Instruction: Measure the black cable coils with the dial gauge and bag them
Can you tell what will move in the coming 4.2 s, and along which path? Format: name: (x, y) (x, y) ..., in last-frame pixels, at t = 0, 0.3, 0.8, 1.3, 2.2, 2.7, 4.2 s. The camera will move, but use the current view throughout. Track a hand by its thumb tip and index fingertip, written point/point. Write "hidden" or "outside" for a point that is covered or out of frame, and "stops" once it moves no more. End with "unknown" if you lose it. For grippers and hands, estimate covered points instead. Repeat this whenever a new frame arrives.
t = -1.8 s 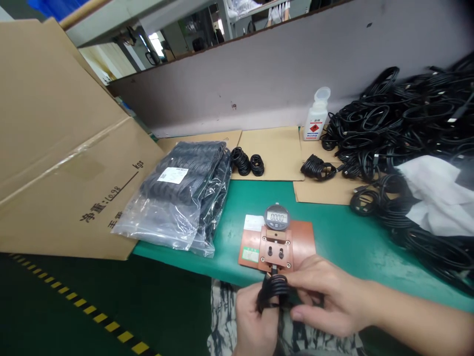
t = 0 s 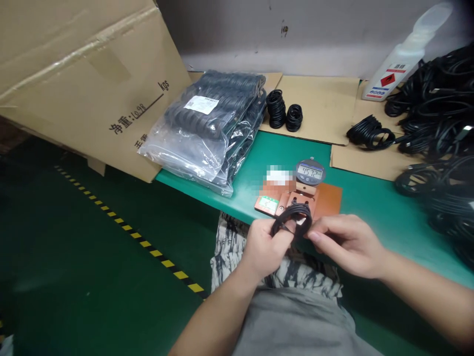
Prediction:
black cable coil: (292, 220) (292, 219) (291, 220) (292, 219) (291, 219) (291, 218) (308, 249)
left hand: (295, 221)/(284, 246) (293, 221)/(282, 246) (293, 220)/(281, 245) (292, 219)/(282, 244) (291, 220)/(281, 244) (292, 220)/(280, 244) (309, 255)/(321, 262)
right hand: (310, 234)/(320, 251) (309, 233)/(322, 252) (310, 234)/(321, 252) (310, 234)/(320, 251) (309, 235)/(319, 252) (308, 236)/(316, 251) (318, 261)/(315, 257)

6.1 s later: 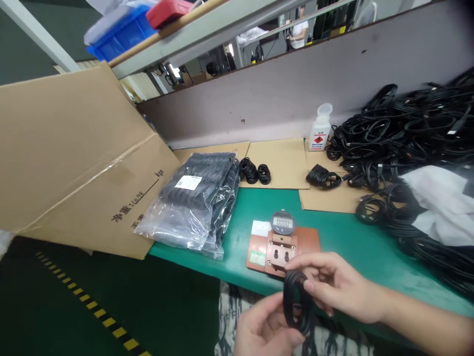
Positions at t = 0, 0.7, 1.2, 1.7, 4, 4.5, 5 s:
black cable coil: (297, 301) (300, 300) (287, 311) (274, 223) (264, 166) stops
black cable coil: (333, 180) (333, 180) (333, 180) (333, 180) (333, 180) (334, 176) (300, 297)
right hand: (301, 284)/(283, 272) (307, 301)/(282, 270) (280, 332)/(268, 282) (260, 239)/(251, 222) (294, 158)/(294, 154) (317, 183)/(319, 171) (292, 339)/(286, 269)

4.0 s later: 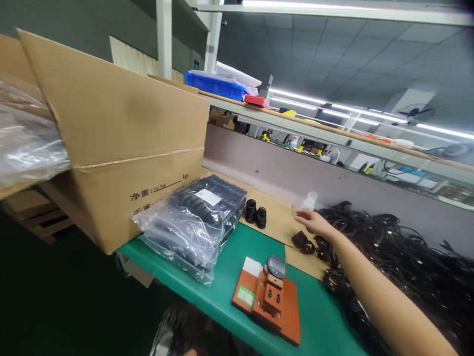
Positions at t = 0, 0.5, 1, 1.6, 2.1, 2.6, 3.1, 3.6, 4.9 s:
black cable coil: (309, 247) (313, 244) (283, 343) outside outside outside outside outside outside
right hand: (293, 217)/(292, 214) (304, 243)/(307, 235) outside/(290, 300) outside/(291, 340) (287, 347)/outside (291, 354)/(288, 334) outside/(286, 349) outside outside

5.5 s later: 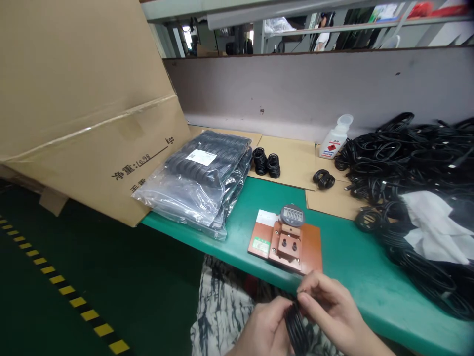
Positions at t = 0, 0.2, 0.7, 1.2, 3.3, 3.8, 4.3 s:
black cable coil: (296, 326) (302, 325) (277, 287) (275, 280) (279, 277) stops
left hand: (294, 311)/(301, 332) (295, 310)/(298, 330) (282, 283)/(289, 303) (282, 274)/(284, 299) (279, 269)/(286, 288) (280, 265)/(289, 292) (283, 266)/(291, 290)
right hand: (299, 291)/(302, 306) (299, 291)/(303, 287) (297, 288)/(281, 271) (294, 279)/(282, 262) unknown

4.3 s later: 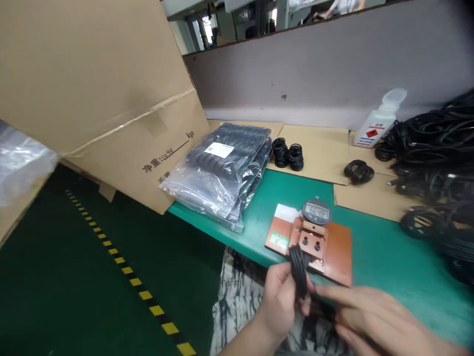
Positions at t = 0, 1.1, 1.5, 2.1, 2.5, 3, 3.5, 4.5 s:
black cable coil: (298, 272) (295, 266) (294, 265) (294, 265) (293, 265) (293, 266) (293, 265) (329, 298)
left hand: (302, 262)/(310, 289) (304, 258)/(312, 285) (303, 257)/(310, 282) (304, 256)/(313, 284) (302, 257)/(311, 283) (301, 258)/(309, 282) (302, 258)/(309, 282) (332, 298)/(344, 307)
right hand: (347, 329)/(333, 325) (334, 287)/(321, 297) (334, 287)/(321, 296) (335, 288)/(323, 299) (334, 288)/(321, 298) (334, 287)/(320, 298) (334, 288)/(321, 302) (342, 282)/(350, 299)

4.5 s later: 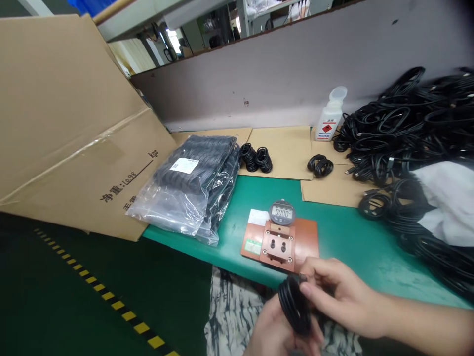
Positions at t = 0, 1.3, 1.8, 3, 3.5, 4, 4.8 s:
black cable coil: (295, 304) (298, 315) (289, 312) (300, 323) (298, 324) (300, 321) (285, 315)
left hand: (297, 304)/(314, 307) (322, 348)/(286, 274) (315, 334)/(295, 302) (289, 325)/(297, 286) (317, 336)/(317, 306) outside/(292, 281) (283, 317)/(286, 291)
right hand: (299, 288)/(311, 301) (306, 299)/(287, 283) (307, 320)/(304, 317) (306, 308)/(300, 314) (306, 311)/(307, 320) (303, 303)/(314, 313) (297, 300)/(306, 312)

